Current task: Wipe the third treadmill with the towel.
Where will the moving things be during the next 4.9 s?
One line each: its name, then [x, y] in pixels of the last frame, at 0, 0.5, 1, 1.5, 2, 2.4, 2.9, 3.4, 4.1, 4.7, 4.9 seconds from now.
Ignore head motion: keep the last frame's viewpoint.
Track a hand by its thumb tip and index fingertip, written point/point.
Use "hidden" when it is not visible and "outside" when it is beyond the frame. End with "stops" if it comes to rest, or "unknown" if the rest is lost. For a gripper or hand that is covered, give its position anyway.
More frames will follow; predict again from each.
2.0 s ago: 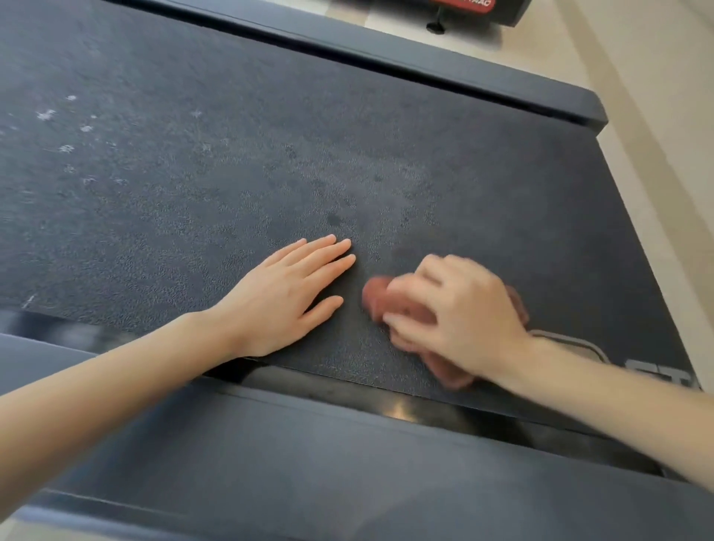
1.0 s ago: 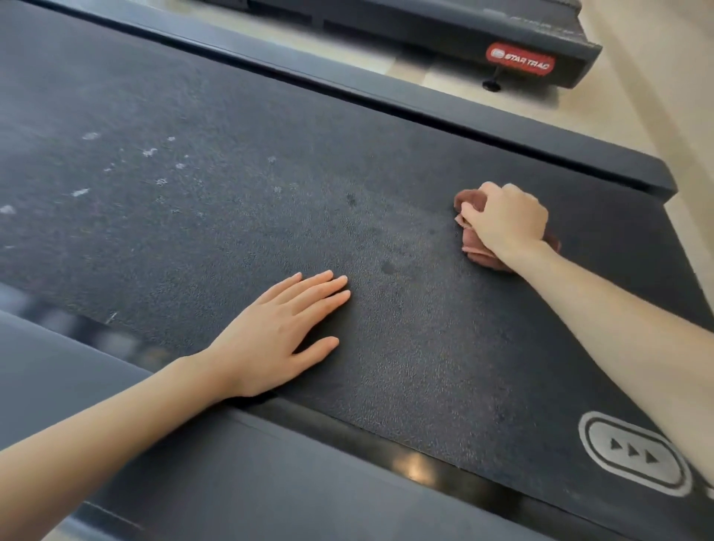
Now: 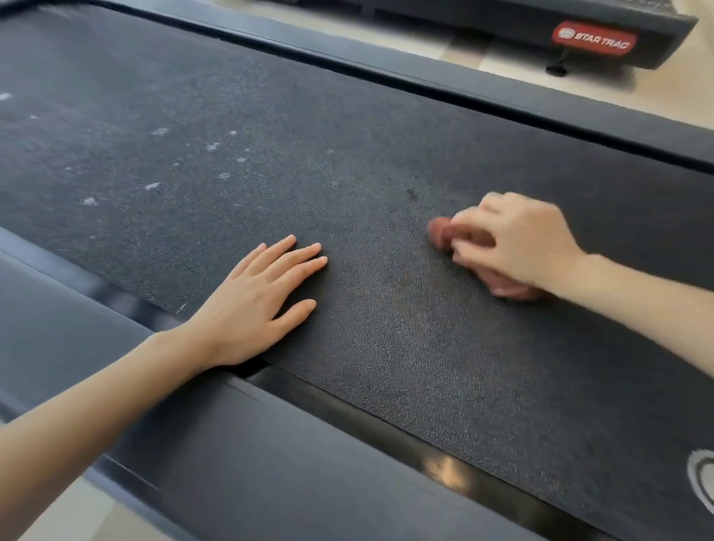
reddish-brown towel: [489, 254] [419, 302] [417, 243] [408, 296] [408, 315] [408, 364] [403, 354] [381, 332] [343, 304] [269, 250] [258, 327]
left hand: [314, 299]/[327, 255] [315, 298]/[328, 253] [315, 297]/[324, 248] [317, 299]/[324, 249] [314, 300]/[322, 251] [299, 304]/[312, 255] [261, 312]/[279, 273] [256, 313]/[277, 273] [250, 310]/[271, 271] [175, 250]/[189, 205] [173, 257]/[190, 210]
right hand: [452, 241]/[455, 225] [382, 297]/[385, 281] [376, 232]/[389, 220] [367, 296]/[381, 258] [375, 319]/[375, 289] [370, 373]/[366, 329] [367, 369]/[355, 332] [351, 353]/[343, 307] [306, 351]/[311, 263] [231, 255]/[267, 212] [218, 335]/[264, 288]

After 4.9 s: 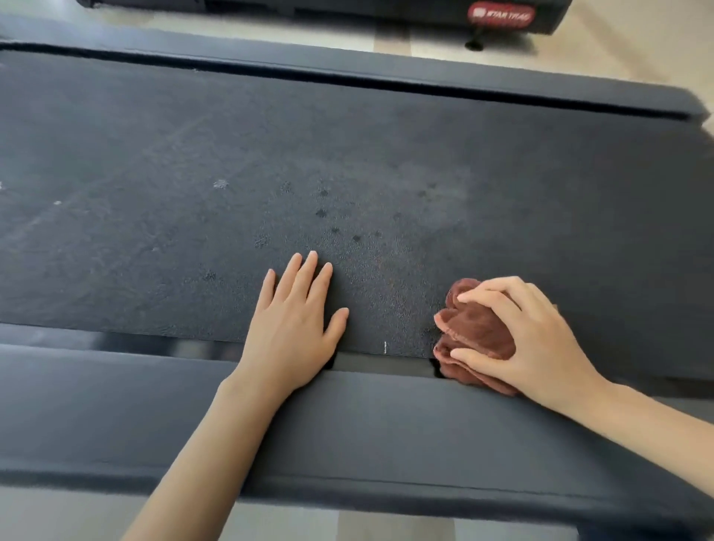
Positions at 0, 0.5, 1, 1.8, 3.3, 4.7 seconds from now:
reddish-brown towel: [482, 335] [460, 257] [475, 220] [352, 172] [286, 271] [322, 288]
left hand: [343, 303]/[326, 255] [372, 296]/[354, 248] [383, 265]/[366, 230] [285, 314]/[279, 281] [164, 314]/[176, 281] [119, 329]/[136, 290]
right hand: [452, 354]/[454, 303] [432, 255]/[437, 228] [455, 221]/[450, 200] [329, 157]/[340, 138] [251, 269]/[263, 246] [300, 304]/[286, 269]

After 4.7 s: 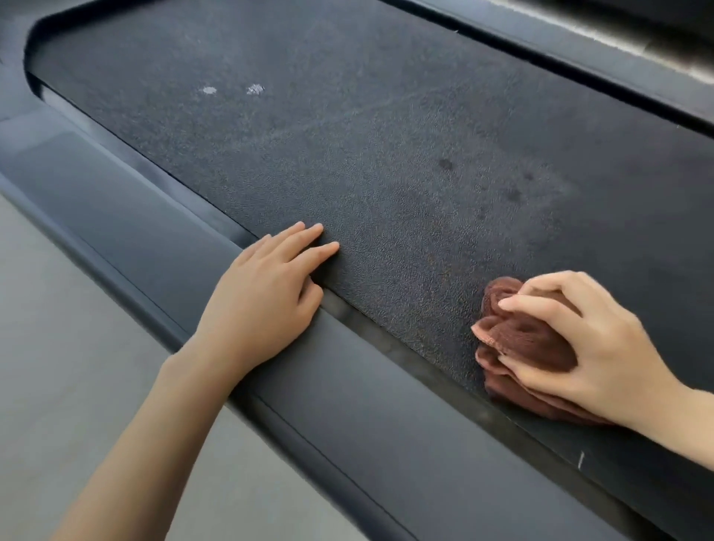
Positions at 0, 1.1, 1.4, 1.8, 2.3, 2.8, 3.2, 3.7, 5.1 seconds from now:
reddish-brown towel: [535, 346] [476, 183] [515, 210] [504, 164] [427, 219] [406, 264] [265, 182] [298, 233] [233, 63]
left hand: [313, 273]/[336, 240] [421, 272]/[425, 234] [421, 273]/[423, 239] [416, 274]/[421, 239] [298, 234]/[321, 204] [215, 203]/[251, 180] [174, 174]/[189, 141] [173, 173]/[189, 141] [163, 133]/[180, 111]
right hand: [497, 346]/[498, 299] [456, 167]/[471, 146] [492, 206]/[498, 176] [483, 154]/[497, 133] [398, 212]/[404, 187] [371, 261]/[387, 229] [237, 181]/[256, 158] [269, 229]/[291, 201] [206, 45]/[226, 24]

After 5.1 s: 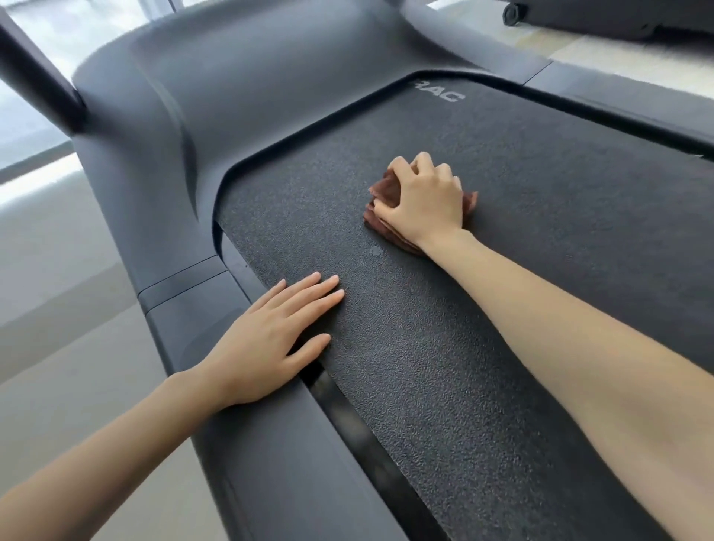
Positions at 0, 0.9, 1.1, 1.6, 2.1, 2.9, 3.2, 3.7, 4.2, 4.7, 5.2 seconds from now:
reddish-brown towel: [399, 209] [353, 224] [369, 331] [288, 282] [340, 358] [300, 286] [284, 203] [289, 230] [364, 188] [347, 212] [287, 285]
left hand: [331, 334]/[347, 289] [248, 253]/[276, 228] [250, 255]/[276, 229] [248, 248]/[263, 220] [241, 249]/[260, 221] [223, 228]/[239, 212] [230, 232]/[242, 213] [220, 227]/[242, 202] [224, 230]/[241, 210] [221, 228]/[241, 206] [203, 277]/[233, 248]
right hand: [376, 195]/[398, 170] [330, 218]/[348, 192] [346, 326]/[366, 296] [269, 284]/[285, 252] [321, 346]/[335, 314] [281, 280]/[298, 253] [261, 194]/[282, 178] [268, 225]/[289, 201] [342, 180]/[364, 161] [326, 203]/[352, 183] [260, 276]/[284, 251]

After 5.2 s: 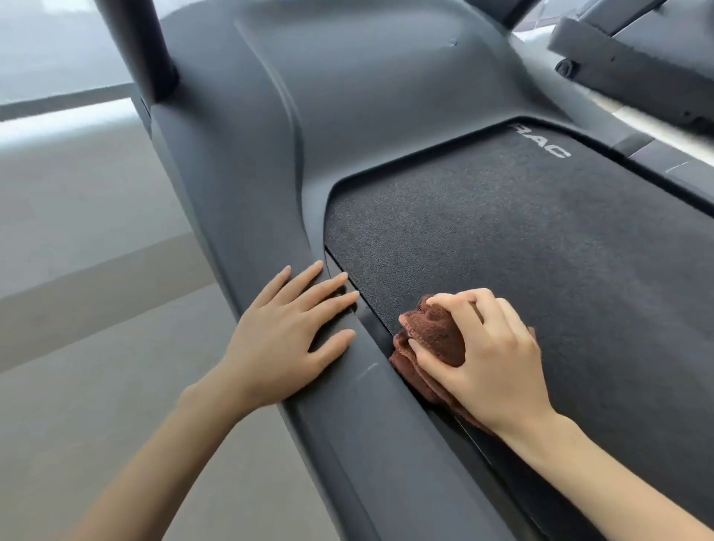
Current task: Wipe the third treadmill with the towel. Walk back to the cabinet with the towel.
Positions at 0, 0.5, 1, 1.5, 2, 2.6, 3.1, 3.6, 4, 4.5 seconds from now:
reddish-brown towel: [441, 349] [515, 417] [510, 448] outside hidden hidden hidden hidden hidden hidden
left hand: [355, 329]/[363, 287] [414, 400]/[424, 360] [416, 418]/[432, 360] outside/[476, 534] unknown
right hand: [414, 335]/[430, 305] [480, 406]/[489, 357] [473, 424]/[506, 378] outside unknown

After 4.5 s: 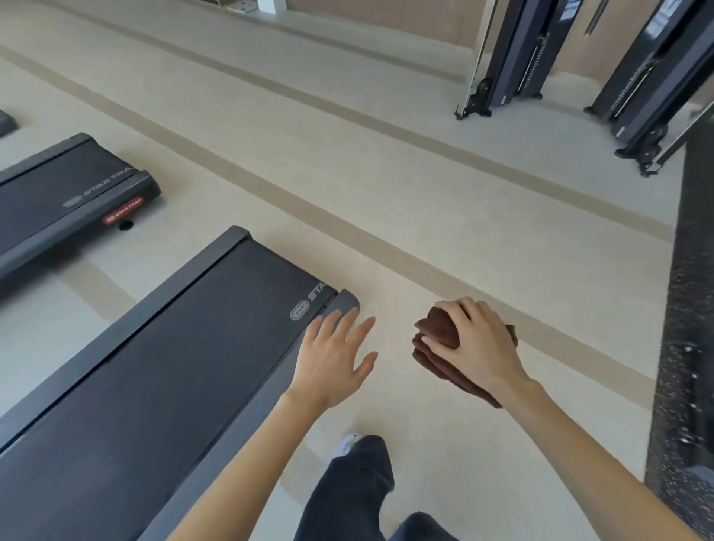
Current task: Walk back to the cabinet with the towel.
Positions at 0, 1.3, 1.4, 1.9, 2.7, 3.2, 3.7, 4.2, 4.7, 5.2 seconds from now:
reddish-brown towel: [448, 346] [496, 131] [493, 123] [448, 49] [406, 14] [362, 6] outside outside outside outside
left hand: [373, 350]/[369, 320] [450, 145]/[438, 145] [449, 135]/[437, 137] [413, 55]/[403, 62] [384, 18]/[380, 22] [340, 20]/[336, 18] outside outside outside outside
right hand: [426, 340]/[437, 316] [480, 127]/[480, 118] [479, 121]/[479, 112] [438, 45]/[438, 38] [397, 14]/[396, 10] [354, 6]/[354, 4] outside outside outside outside

